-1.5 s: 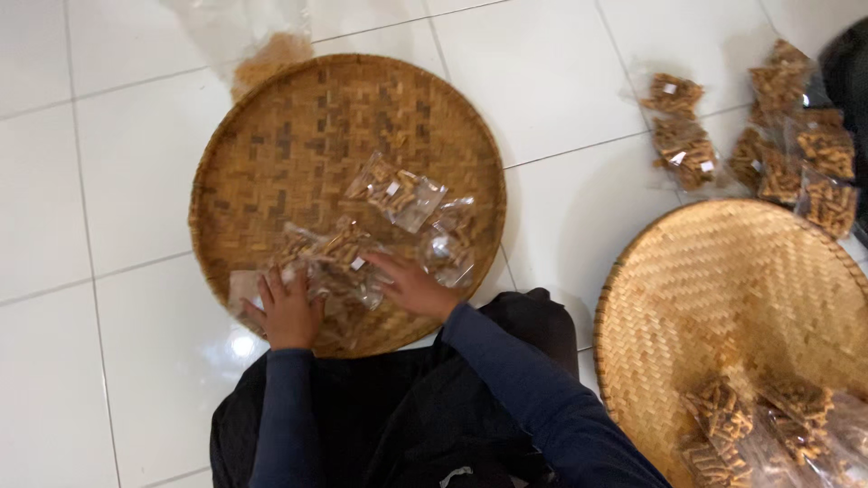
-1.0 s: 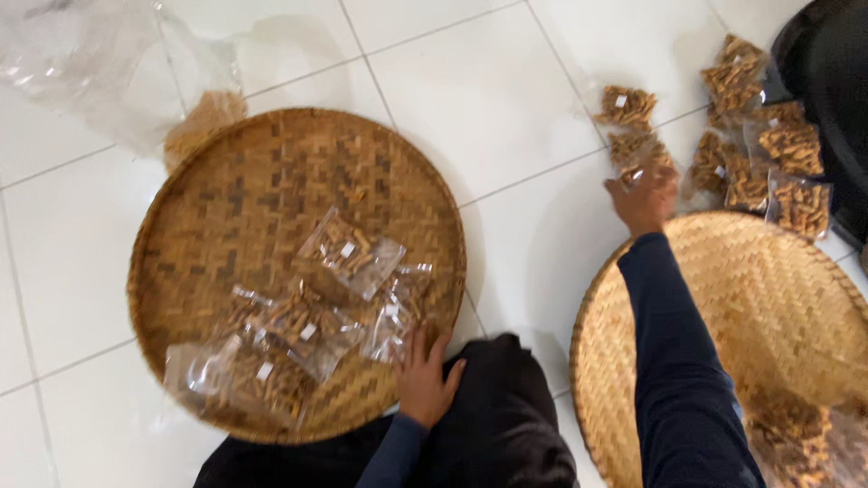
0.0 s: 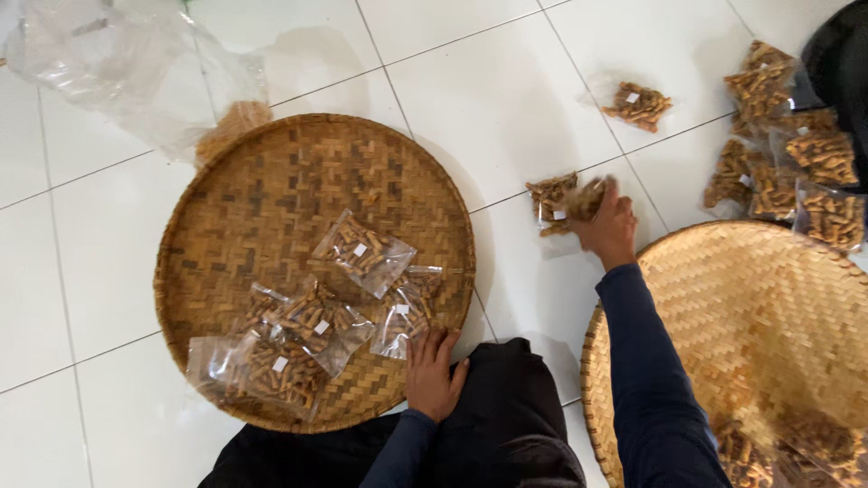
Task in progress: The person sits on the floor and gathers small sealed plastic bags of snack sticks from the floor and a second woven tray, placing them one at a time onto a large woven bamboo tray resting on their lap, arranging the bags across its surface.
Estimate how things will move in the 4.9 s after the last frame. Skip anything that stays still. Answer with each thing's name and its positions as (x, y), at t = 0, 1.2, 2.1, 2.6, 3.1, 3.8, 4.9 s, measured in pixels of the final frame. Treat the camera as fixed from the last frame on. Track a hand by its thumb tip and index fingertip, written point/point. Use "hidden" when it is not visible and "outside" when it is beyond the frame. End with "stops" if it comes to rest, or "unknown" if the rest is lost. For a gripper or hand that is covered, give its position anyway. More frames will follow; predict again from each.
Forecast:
bunch of clear snack bags: (567, 203) (532, 199) (405, 251) (381, 292) (385, 335) stops
clear bag of snack sticks: (822, 153) (822, 153) (822, 153) (822, 153) (822, 153) (824, 166) (439, 167)
left hand: (464, 360)/(455, 331) (454, 332)/(444, 307) (445, 335)/(433, 311) (440, 354)/(429, 335) (537, 388)/(524, 367) (535, 391)/(525, 383) (546, 356)/(537, 350)
right hand: (566, 223)/(607, 177) (527, 222)/(554, 186) (453, 259)/(462, 200) (399, 304)/(400, 252) (520, 255)/(544, 224) (724, 206)/(789, 175) (494, 192)/(480, 186)

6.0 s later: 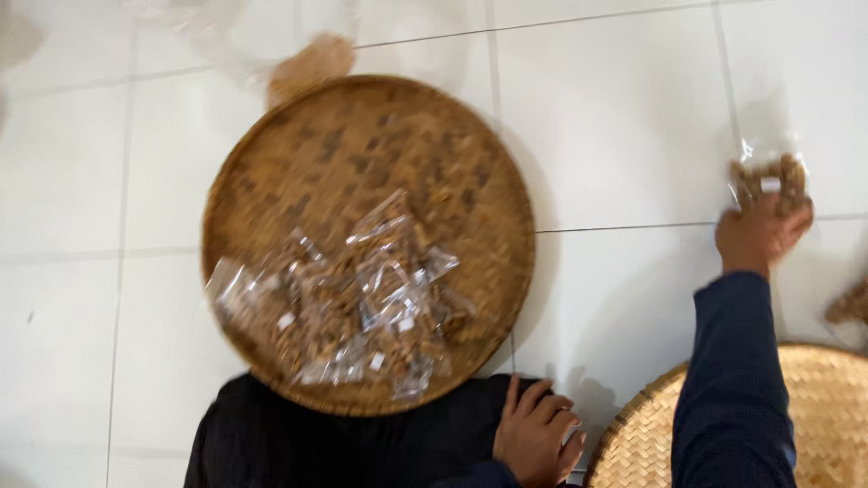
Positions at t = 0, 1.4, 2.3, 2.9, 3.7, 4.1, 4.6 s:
clear bag of snack sticks: (768, 180) (458, 242) stops
bunch of clear snack bags: outside outside (806, 261) (603, 253) (597, 255) (584, 249) (595, 271)
clear bag of snack sticks: outside outside outside (666, 320) stops
clear bag of snack sticks: hidden outside (757, 228) (575, 185) stops
left hand: (579, 439)/(573, 425) (573, 403)/(627, 364) (569, 399)/(635, 360) (475, 414)/(482, 399) (276, 387)/(274, 378) (278, 385)/(277, 376) (281, 378)/(280, 371)
right hand: (734, 207)/(770, 193) outside (714, 259)/(793, 229) (667, 279)/(690, 257) (604, 249)/(622, 260) (570, 263)/(600, 236) (594, 279)/(623, 260)

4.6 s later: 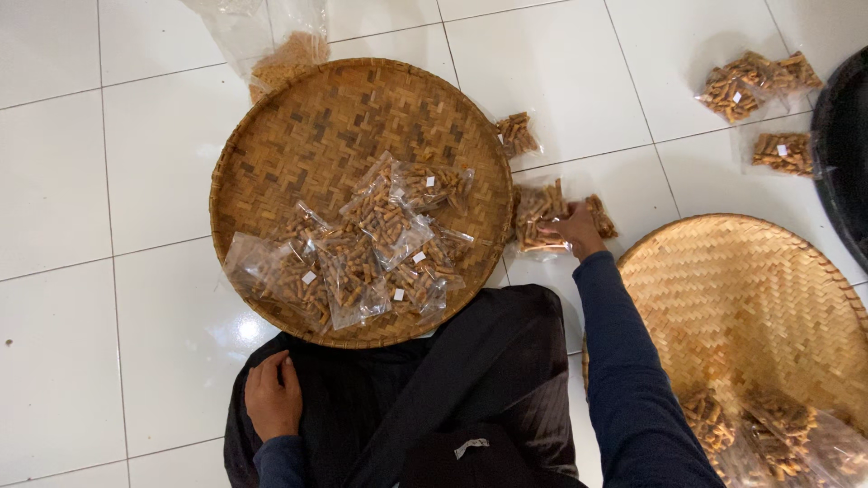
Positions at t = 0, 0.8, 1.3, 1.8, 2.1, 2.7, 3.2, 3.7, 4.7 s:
bunch of clear snack bags: (540, 216) (465, 197) (414, 218) stops
clear bag of snack sticks: (598, 217) (598, 217) (549, 208) (516, 145) (556, 163) (408, 189) (320, 211) stops
clear bag of snack sticks: (515, 134) (515, 134) (515, 134) (520, 157) (522, 170) (358, 220) hidden hidden hidden
bunch of clear snack bags: (776, 75) (776, 75) (776, 75) (776, 75) (776, 75) (776, 75) (776, 75) (776, 75) (698, 108)
clear bag of snack sticks: (731, 94) (731, 94) (731, 94) (731, 94) (731, 94) (731, 94) (731, 94) (731, 94) (629, 157)
clear bag of snack sticks: (783, 152) (783, 152) (783, 152) (783, 152) (783, 152) (783, 152) (783, 152) (783, 152) (722, 187)
left hand: (286, 359)/(283, 354) (289, 357)/(286, 350) (286, 370)/(283, 364) (285, 371)/(282, 367) (292, 357)/(289, 353) (288, 347)/(285, 342) (351, 338)/(349, 333) (561, 262)/(560, 244) (558, 294)/(558, 269)
right hand: (540, 225)/(559, 207) (552, 163)/(561, 138) (549, 192)/(557, 192) (522, 137)/(523, 143) (562, 154)/(570, 155) (455, 180)/(463, 151) (499, 235)/(495, 235) (676, 214)/(669, 215) (642, 145)/(681, 130)

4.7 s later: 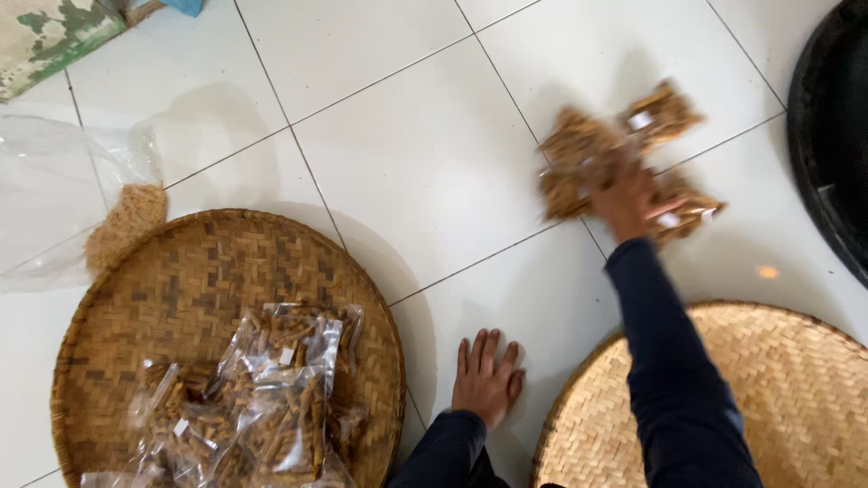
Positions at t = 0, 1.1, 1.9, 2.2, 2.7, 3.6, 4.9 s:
dark woven bamboo tray: (228, 373) (228, 373) (228, 373) (228, 373) (228, 373) (228, 373) (233, 334)
bunch of clear snack bags: (624, 129) (505, 277) (503, 275) (509, 278) (540, 288) hidden hidden
clear bag of snack sticks: (567, 190) (454, 317) (468, 331) (476, 334) (455, 326) (258, 424) (130, 449)
clear bag of snack sticks: (681, 213) hidden (522, 384) (522, 384) (522, 384) (524, 348) hidden
left hand: (520, 372)/(514, 342) (406, 433)/(406, 418) (451, 325)/(452, 294) (454, 331)/(449, 316) (458, 339)/(449, 326) (281, 416)/(288, 392) (296, 452)/(259, 437)
right hand: (580, 170)/(624, 139) (455, 297)/(493, 261) (521, 307)/(534, 261) (516, 287)/(532, 276) (549, 307)/(567, 289) (530, 371)/(499, 330) (388, 404)/(378, 384)

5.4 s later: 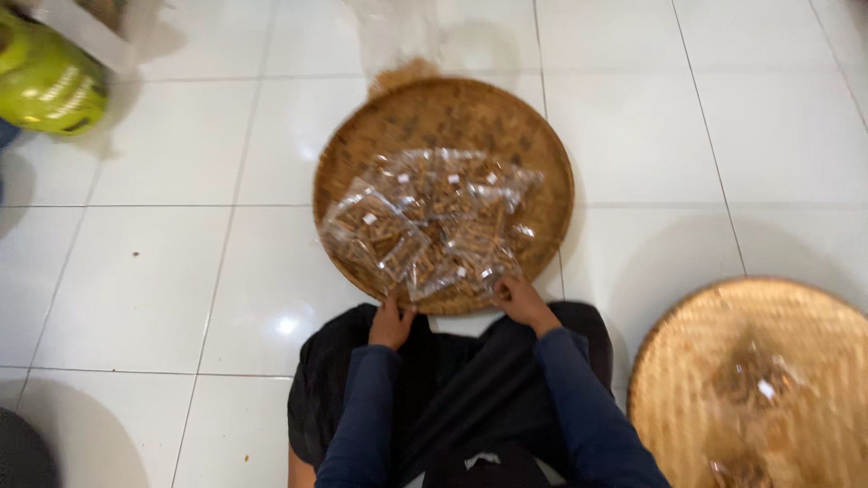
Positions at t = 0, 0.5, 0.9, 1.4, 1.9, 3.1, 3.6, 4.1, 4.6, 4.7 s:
left hand: (417, 303)/(395, 284) (418, 295)/(402, 290) (419, 292)/(403, 291) (419, 294)/(401, 290) (417, 299)/(402, 296) (416, 305)/(404, 300) (418, 296)/(407, 297) stops
right hand: (488, 300)/(493, 287) (487, 290)/(493, 282) (493, 287)/(497, 278) (493, 287)/(499, 279) (495, 292)/(500, 285) (494, 297)/(498, 288) (495, 293)/(500, 286) (512, 273)/(521, 254) stops

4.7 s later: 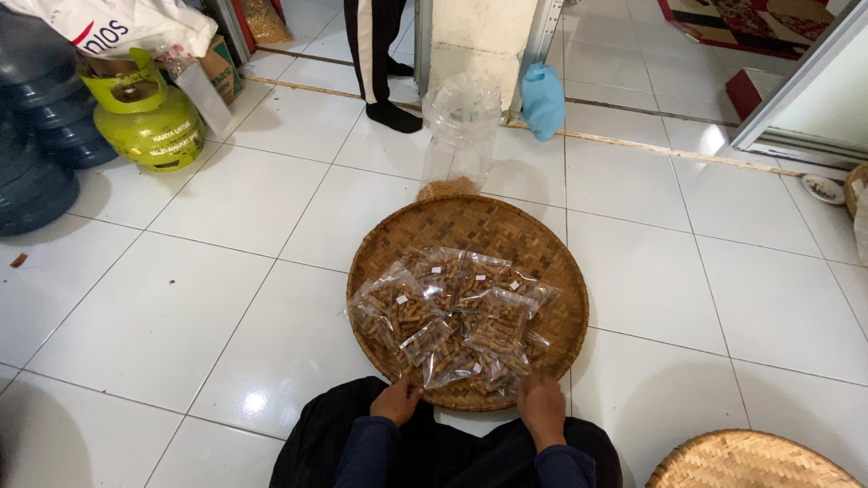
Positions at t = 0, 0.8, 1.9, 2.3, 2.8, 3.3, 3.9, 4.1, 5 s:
dark woven bamboo tray: (468, 302) (468, 302) (468, 302) (468, 302) (468, 302) (468, 302) (468, 302) (467, 301) (462, 323)
left hand: (421, 390)/(412, 388) (423, 390)/(413, 387) (423, 392)/(408, 379) (411, 382)/(402, 372) (416, 392)/(407, 370) (418, 381)/(410, 369) (440, 413)/(431, 392) (440, 409)/(428, 397) (408, 401)/(389, 405)
right hand: (516, 383)/(528, 370) (523, 379)/(534, 369) (521, 380)/(532, 364) (516, 376)/(526, 365) (514, 394)/(525, 373) (523, 375)/(529, 366) (513, 391)/(518, 385) (527, 375)/(531, 371) (570, 372)/(582, 379)

